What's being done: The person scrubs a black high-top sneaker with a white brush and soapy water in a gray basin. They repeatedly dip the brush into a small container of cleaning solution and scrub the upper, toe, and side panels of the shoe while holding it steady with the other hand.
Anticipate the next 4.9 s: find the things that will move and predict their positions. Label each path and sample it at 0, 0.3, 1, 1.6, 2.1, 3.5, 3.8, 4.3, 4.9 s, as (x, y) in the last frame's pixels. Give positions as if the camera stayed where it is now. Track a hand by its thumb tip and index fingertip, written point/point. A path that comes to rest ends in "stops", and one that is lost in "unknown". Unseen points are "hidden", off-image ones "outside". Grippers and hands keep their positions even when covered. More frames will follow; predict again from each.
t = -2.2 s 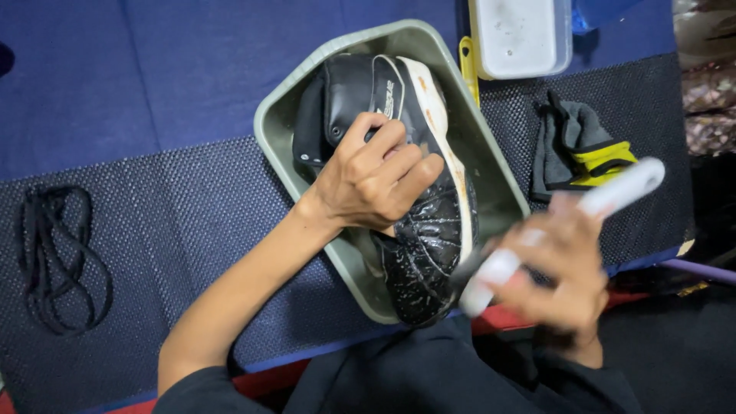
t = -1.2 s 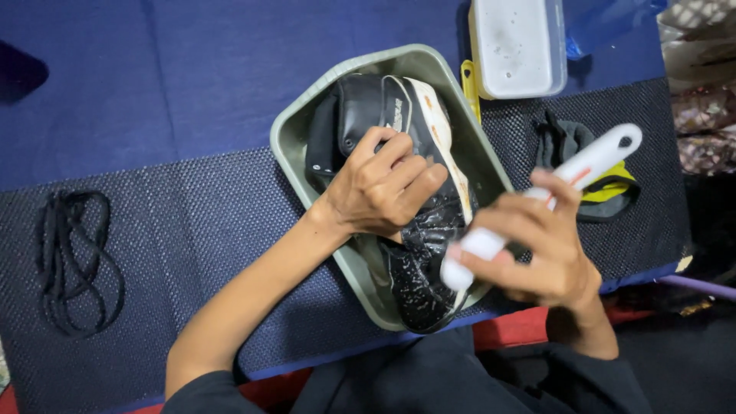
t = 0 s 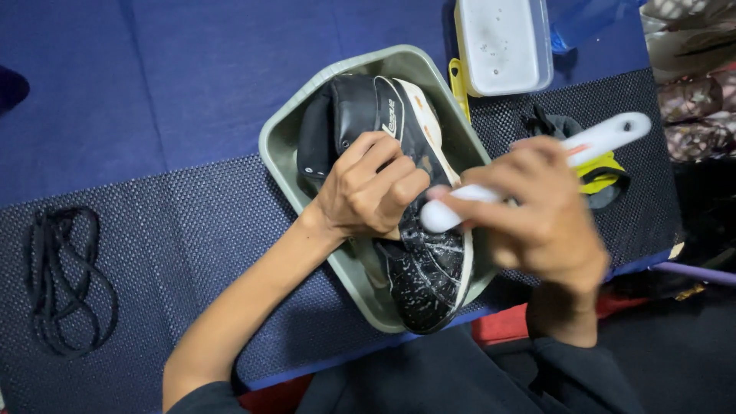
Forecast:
black high-top sneaker: (408, 201) (408, 201) (408, 203) (411, 201) (412, 200) (408, 200) (406, 196) (403, 200) (421, 152)
white scrub brush: (536, 171) (541, 165) (520, 175) (557, 165) (552, 165) (541, 223) (540, 259) (539, 273) (572, 210)
gray plastic basin: (389, 187) (389, 187) (389, 187) (389, 187) (389, 187) (389, 187) (389, 187) (389, 187) (401, 144)
left hand: (410, 192)/(419, 179) (437, 185)/(420, 177) (426, 184)/(423, 176) (426, 175)/(428, 175) (426, 169)/(426, 175) (424, 174)/(425, 175) (421, 169)/(415, 179) (418, 166)/(416, 175) (407, 128)/(427, 117)
right hand: (479, 234)/(444, 189) (483, 258)/(445, 190) (470, 254)/(434, 196) (490, 197)/(460, 179) (487, 196)/(463, 174) (530, 295)/(486, 263) (503, 281)/(479, 304) (491, 307)/(470, 313) (542, 235)/(523, 233)

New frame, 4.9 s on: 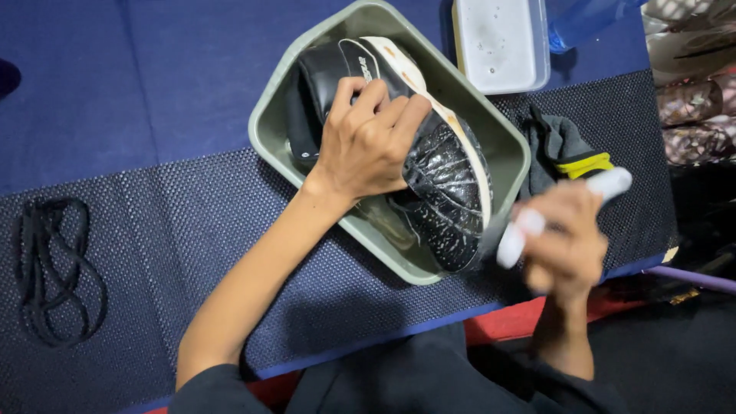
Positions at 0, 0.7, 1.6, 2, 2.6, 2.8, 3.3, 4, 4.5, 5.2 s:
black high-top sneaker: (408, 152) (412, 153) (419, 139) (417, 138) (416, 138) (414, 138) (409, 139) stops
white scrub brush: (558, 214) (598, 256) (609, 245) (583, 250) (568, 189) (575, 167) (561, 174) (558, 164) (545, 177) (511, 163)
left hand: (395, 127)/(414, 116) (410, 136)/(411, 135) (454, 144)/(448, 120) (453, 143)/(451, 120) (455, 144)/(453, 121) (456, 143)/(452, 121) (448, 103)/(452, 107) (454, 119)/(448, 139) (457, 119)/(448, 137) (455, 127)/(450, 134)
right hand: (528, 238)/(509, 235) (500, 274)/(483, 290) (509, 307)/(488, 270) (476, 296)/(453, 268) (488, 236)/(458, 209) (476, 218)/(455, 195) (477, 214)/(454, 192) (462, 205)/(441, 183) (465, 219)/(439, 195) (442, 220)/(399, 221)

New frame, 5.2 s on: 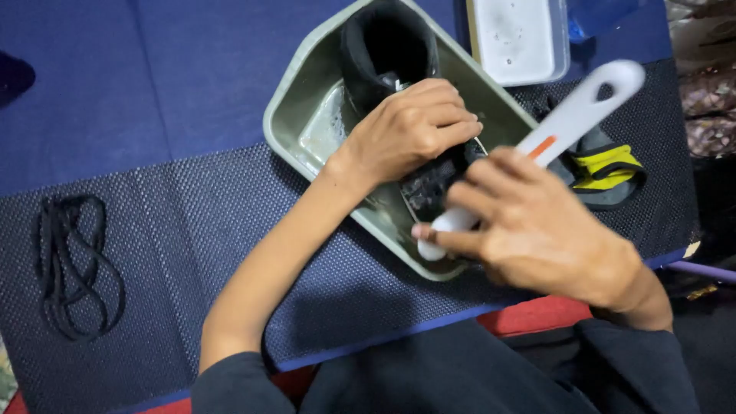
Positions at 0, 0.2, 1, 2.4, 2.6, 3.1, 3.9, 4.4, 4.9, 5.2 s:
black high-top sneaker: (422, 132) (424, 133) (420, 134) (449, 132) (448, 127) (442, 123) stops
white scrub brush: (531, 158) (512, 179) (607, 210) (597, 274) (643, 270) (668, 254) (656, 237) (653, 245) (649, 239) (644, 232)
left hand: (472, 122)/(468, 129) (469, 122)/(474, 127) (469, 117)/(466, 129) (436, 215)/(489, 153) (456, 223)/(486, 156) (470, 219)/(489, 148) stops
right hand: (460, 216)/(416, 218) (431, 233)/(424, 231) (496, 259)/(459, 252) (538, 282)/(526, 281) (586, 264)/(553, 261) (594, 247)/(563, 239) (589, 231)/(553, 220) (580, 233)/(546, 227) (576, 223)/(538, 220) (564, 221)/(521, 217)

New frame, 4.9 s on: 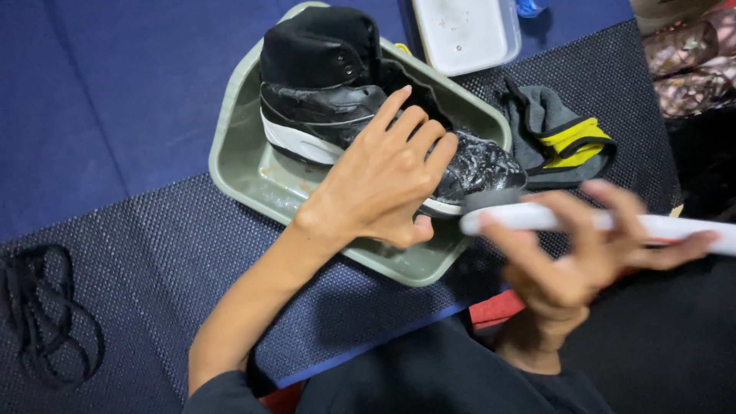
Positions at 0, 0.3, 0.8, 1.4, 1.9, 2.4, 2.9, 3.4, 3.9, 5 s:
black high-top sneaker: (384, 127) (384, 123) (383, 126) (383, 125) (381, 125) (386, 129) (382, 133) (379, 154) (371, 163) (366, 171)
white scrub brush: (604, 225) (597, 220) (596, 229) (624, 220) (628, 196) (581, 179) (586, 185) (601, 256) (562, 226) (515, 154)
left hand: (428, 217)/(437, 149) (429, 216)/(438, 149) (430, 216)/(438, 146) (427, 212)/(437, 146) (430, 214)/(443, 136) (395, 112)/(415, 101) (390, 88)/(392, 118) (377, 117)/(395, 119) (370, 142)/(384, 140) (353, 121)/(335, 103)
right hand: (530, 215)/(493, 215) (516, 216)/(474, 216) (514, 217)/(484, 222) (518, 212)/(506, 227) (547, 190)/(527, 202) (576, 187)/(594, 164) (573, 189)/(599, 175) (480, 316)/(497, 313) (455, 329)/(474, 301) (478, 219)/(444, 230)

